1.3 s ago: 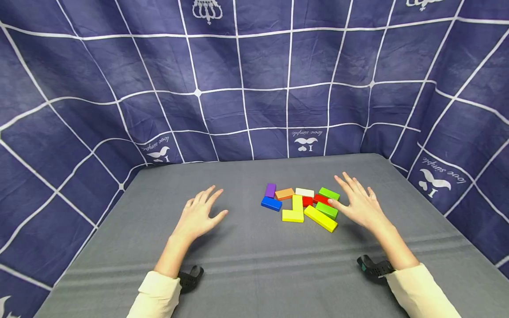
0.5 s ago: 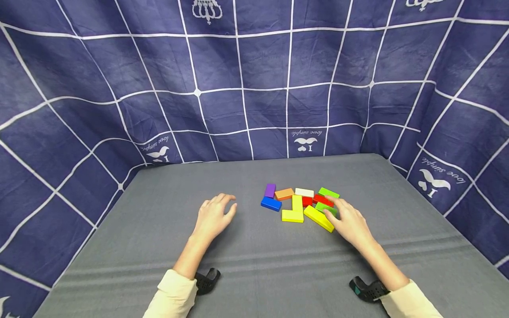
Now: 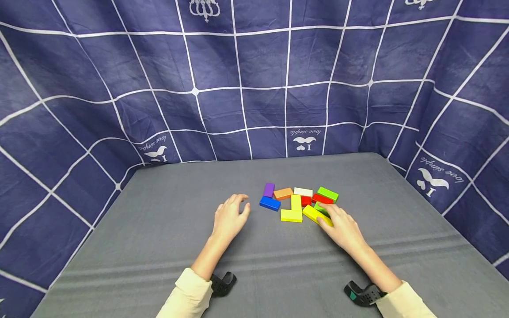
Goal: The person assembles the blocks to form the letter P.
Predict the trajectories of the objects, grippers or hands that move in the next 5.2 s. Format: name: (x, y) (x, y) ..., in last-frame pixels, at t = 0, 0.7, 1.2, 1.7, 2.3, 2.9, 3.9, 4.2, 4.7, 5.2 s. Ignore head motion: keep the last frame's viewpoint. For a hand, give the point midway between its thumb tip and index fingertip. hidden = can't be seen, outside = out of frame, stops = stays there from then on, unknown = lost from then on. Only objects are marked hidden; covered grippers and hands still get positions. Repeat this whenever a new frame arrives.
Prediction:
long yellow block: (317, 216) (317, 218) (318, 218) (318, 219) (317, 219) (311, 218) (269, 256) (266, 257) (266, 261) (268, 262)
short yellow block: (291, 216) (291, 216) (292, 217) (291, 218) (275, 219) (251, 221) (249, 227) (251, 224) (247, 228) (247, 228)
left hand: (245, 204) (282, 218) (290, 221) (288, 223) (270, 223) (244, 226) (246, 231) (255, 240) (262, 269) (268, 277)
right hand: (318, 214) (317, 219) (317, 221) (319, 221) (319, 222) (310, 221) (270, 261) (265, 264) (260, 269) (266, 240)

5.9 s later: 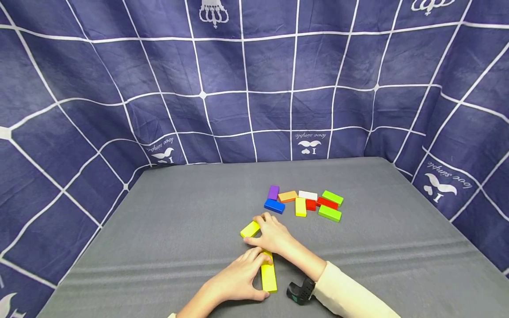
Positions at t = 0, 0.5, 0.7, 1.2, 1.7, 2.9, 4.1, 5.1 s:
long yellow block: (268, 272) (265, 268) (265, 266) (268, 265) (270, 262) (275, 256) stops
short yellow block: (251, 230) (255, 228) (262, 226) (267, 232) (268, 230) (270, 227) stops
short yellow block: (301, 207) (301, 207) (301, 207) (301, 207) (301, 207) (301, 207) (293, 211) (272, 205)
left hand: (267, 285) (265, 283) (264, 281) (269, 279) (268, 272) (274, 267) (272, 255) unknown
right hand: (246, 233) (252, 231) (258, 229) (262, 233) (265, 229) (268, 226) (291, 219) (267, 203)

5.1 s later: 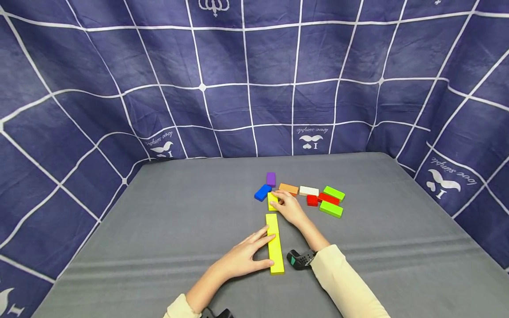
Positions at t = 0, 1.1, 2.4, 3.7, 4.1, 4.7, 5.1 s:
long yellow block: (275, 254) (277, 262) (278, 276) stops
short yellow block: (272, 223) (273, 230) (274, 241) stops
short yellow block: (273, 201) (271, 211) (271, 219) stops
orange block: (289, 189) (289, 189) (287, 189) (275, 197) (269, 199) (269, 202) (269, 204)
right hand: (268, 199) (266, 210) (283, 197) (272, 198) (266, 198) (265, 201) (265, 204)

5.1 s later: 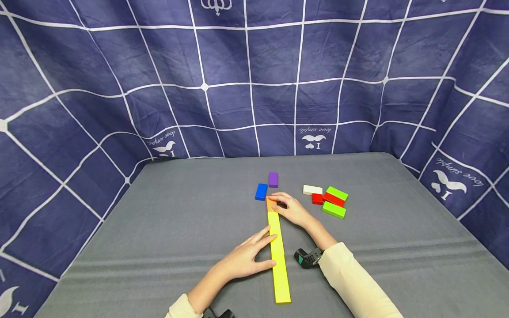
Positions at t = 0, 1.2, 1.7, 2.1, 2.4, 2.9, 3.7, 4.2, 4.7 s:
long yellow block: (281, 279) (284, 295) stops
short yellow block: (277, 243) (279, 255) stops
short yellow block: (274, 221) (276, 231) stops
white block: (313, 190) (313, 190) (313, 190) (313, 190) (312, 189) (311, 189) (284, 199) (280, 197) (274, 195)
red block: (317, 199) (317, 199) (317, 199) (317, 199) (324, 198) (334, 197) stops
red block: (334, 200) (334, 200) (334, 200) (334, 200) (342, 200) (346, 201) stops
right hand: (267, 204) (268, 213) (277, 205) (294, 196) (307, 193) (304, 192) (280, 202) (275, 201) (270, 197)

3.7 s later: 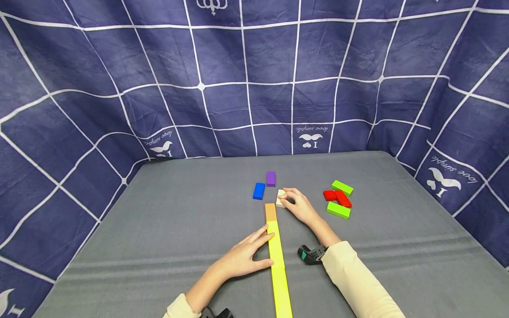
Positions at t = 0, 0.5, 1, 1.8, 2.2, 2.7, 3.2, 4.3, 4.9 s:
white block: (282, 198) (277, 196) (272, 194) (267, 197) (267, 200) (267, 200) hidden (268, 200) (268, 200)
blue block: (258, 191) (258, 191) (258, 191) (258, 191) (258, 191) (258, 191) (255, 191) (259, 190) (286, 193)
right hand: (277, 201) (273, 200) (267, 196) (263, 198) (263, 201) (262, 193) (251, 194) (257, 193) (284, 195)

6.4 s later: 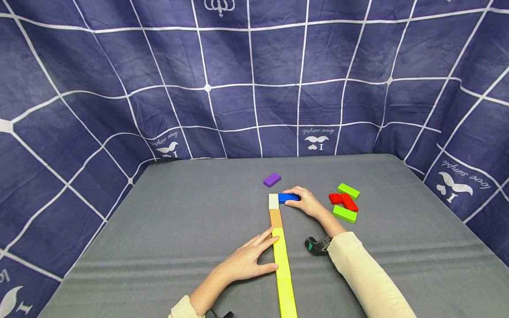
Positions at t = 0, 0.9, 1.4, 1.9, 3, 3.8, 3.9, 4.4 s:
purple block: (272, 179) (271, 180) (275, 179) (300, 183) (309, 197) stops
right hand: (282, 199) (273, 181) (276, 183) (299, 186) (305, 199) stops

